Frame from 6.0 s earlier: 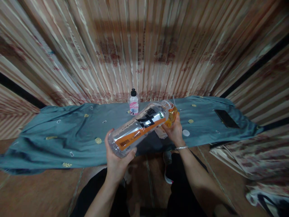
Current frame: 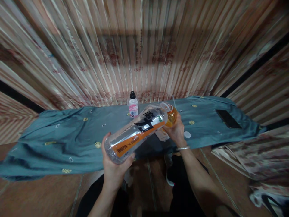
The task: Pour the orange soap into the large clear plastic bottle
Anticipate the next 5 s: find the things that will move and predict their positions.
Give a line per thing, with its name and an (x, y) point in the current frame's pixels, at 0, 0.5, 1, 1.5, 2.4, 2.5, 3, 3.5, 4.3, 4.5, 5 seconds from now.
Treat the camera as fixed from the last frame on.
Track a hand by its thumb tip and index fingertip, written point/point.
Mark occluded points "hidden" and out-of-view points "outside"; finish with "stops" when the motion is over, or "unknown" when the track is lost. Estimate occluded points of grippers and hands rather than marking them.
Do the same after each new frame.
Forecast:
left hand: (134, 151)/(110, 135) (133, 153)/(107, 133) (133, 153)/(105, 132) stops

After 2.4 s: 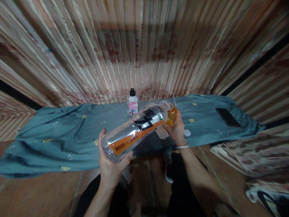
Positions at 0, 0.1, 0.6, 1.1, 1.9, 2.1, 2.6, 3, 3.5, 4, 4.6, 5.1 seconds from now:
left hand: (131, 152)/(104, 129) (131, 152)/(104, 130) (131, 152)/(104, 129) (131, 152)/(105, 129) (131, 152)/(103, 129) (132, 152)/(103, 129) (132, 152)/(103, 128) (134, 152)/(108, 131) (135, 151)/(110, 132) (137, 150)/(112, 132) (136, 149)/(113, 131) (138, 146)/(115, 132)

